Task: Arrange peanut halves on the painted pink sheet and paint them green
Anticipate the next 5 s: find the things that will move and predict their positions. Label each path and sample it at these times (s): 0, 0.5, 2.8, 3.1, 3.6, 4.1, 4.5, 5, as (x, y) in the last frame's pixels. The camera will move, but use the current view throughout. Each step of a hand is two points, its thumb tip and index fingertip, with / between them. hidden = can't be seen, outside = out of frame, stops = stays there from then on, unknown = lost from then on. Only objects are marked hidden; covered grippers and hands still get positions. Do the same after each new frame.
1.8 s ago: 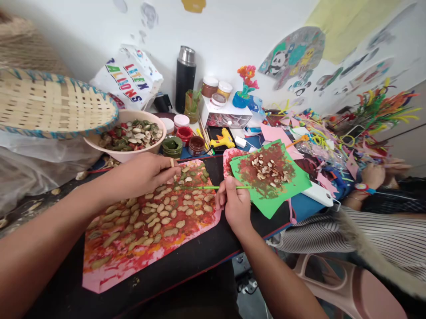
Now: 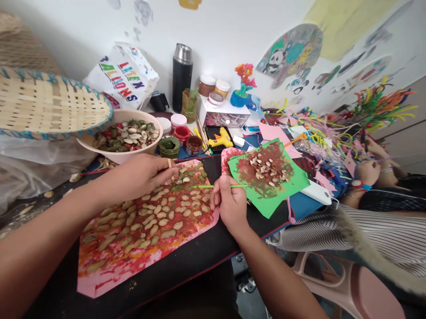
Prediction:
green paintbrush: (212, 187) (208, 186) (222, 185) (222, 185) (221, 183) (215, 183) (223, 181) (219, 181)
left hand: (178, 172)/(164, 182) (178, 171)/(165, 182) (183, 166)/(170, 179) stops
right hand: (224, 173)/(216, 195) (219, 172)/(213, 195) (235, 170)/(226, 192) (232, 170)/(224, 192) (232, 170)/(224, 190) (225, 168)/(219, 192) (234, 167)/(225, 188) (230, 167)/(221, 189)

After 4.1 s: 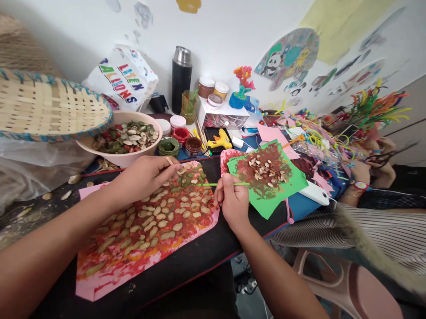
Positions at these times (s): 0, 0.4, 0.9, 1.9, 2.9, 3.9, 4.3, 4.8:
green paintbrush: (214, 184) (222, 183) (218, 183) (212, 185) (219, 185) (217, 183) (217, 183) (225, 182)
right hand: (224, 170)/(218, 193) (233, 169)/(224, 189) (229, 169)/(220, 190) (223, 173)/(216, 195) (230, 172)/(222, 193) (228, 171)/(219, 192) (227, 171)/(218, 192) (238, 170)/(227, 189)

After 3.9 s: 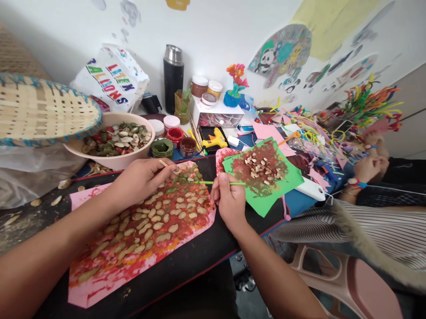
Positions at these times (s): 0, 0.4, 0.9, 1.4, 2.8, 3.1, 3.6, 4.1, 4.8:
green paintbrush: (212, 183) (212, 183) (220, 182) (219, 178) (213, 181) (213, 182) (218, 188) (217, 187) (214, 186)
right hand: (222, 171)/(214, 192) (221, 171)/(214, 192) (232, 169)/(223, 189) (232, 166)/(222, 185) (221, 168)/(215, 189) (222, 168)/(215, 189) (229, 174)/(221, 197) (226, 173)/(219, 196) (222, 172)/(216, 194)

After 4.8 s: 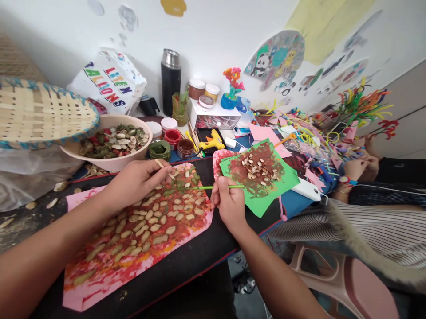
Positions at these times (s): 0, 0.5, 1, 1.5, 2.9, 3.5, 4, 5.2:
green paintbrush: (211, 187) (212, 187) (214, 183) (206, 185) (191, 186) (182, 190) (185, 189) (187, 186)
thin wooden stick: (164, 169) (165, 169) (159, 163) (153, 166) (157, 166) stops
left hand: (175, 168)/(167, 183) (174, 169)/(166, 183) (167, 163)/(162, 175) (159, 171)/(145, 182) stops
right hand: (219, 173)/(213, 195) (221, 173)/(214, 196) (224, 170)/(217, 190) (216, 169)/(210, 194) (194, 171)/(193, 194) (187, 177)/(185, 197) (189, 176)/(188, 196) (192, 173)/(191, 194)

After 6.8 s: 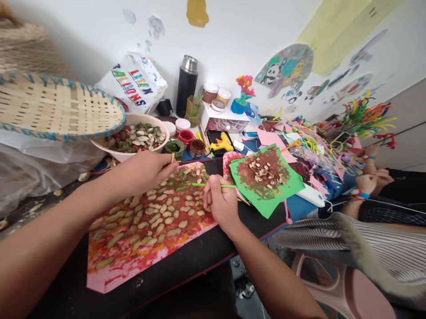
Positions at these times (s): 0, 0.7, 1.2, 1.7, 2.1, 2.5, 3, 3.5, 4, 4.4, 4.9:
green paintbrush: (205, 185) (202, 185) (211, 185) (210, 182) (209, 183) (207, 183) (209, 184) (221, 185) (219, 182) (216, 182) (210, 184)
right hand: (213, 172)/(207, 194) (211, 172)/(204, 192) (219, 171)/(212, 191) (220, 168)/(210, 188) (220, 168)/(211, 188) (216, 169)/(208, 189) (218, 171)/(209, 190) (231, 171)/(220, 192) (229, 169)/(218, 189) (225, 169)/(214, 188) (219, 170)/(209, 190)

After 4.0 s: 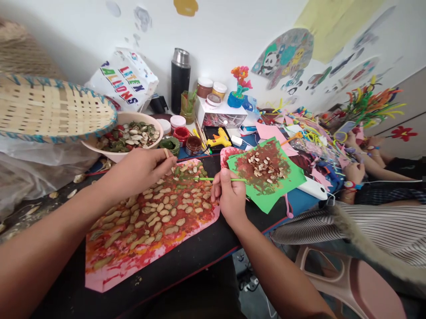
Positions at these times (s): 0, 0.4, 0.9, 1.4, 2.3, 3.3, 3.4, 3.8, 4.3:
green paintbrush: (214, 179) (211, 179) (205, 181) (198, 182) (200, 184) (203, 181) (208, 180) (192, 175) (199, 176)
thin wooden stick: (172, 162) (171, 161) (167, 162) (168, 161) (169, 162) (164, 157) stops
right hand: (223, 165)/(215, 186) (219, 165)/(211, 185) (213, 166)/(206, 188) (205, 168)/(200, 188) (205, 171)/(200, 191) (208, 167)/(203, 187) (213, 166)/(208, 185) (197, 162)/(195, 183) (203, 161)/(200, 182)

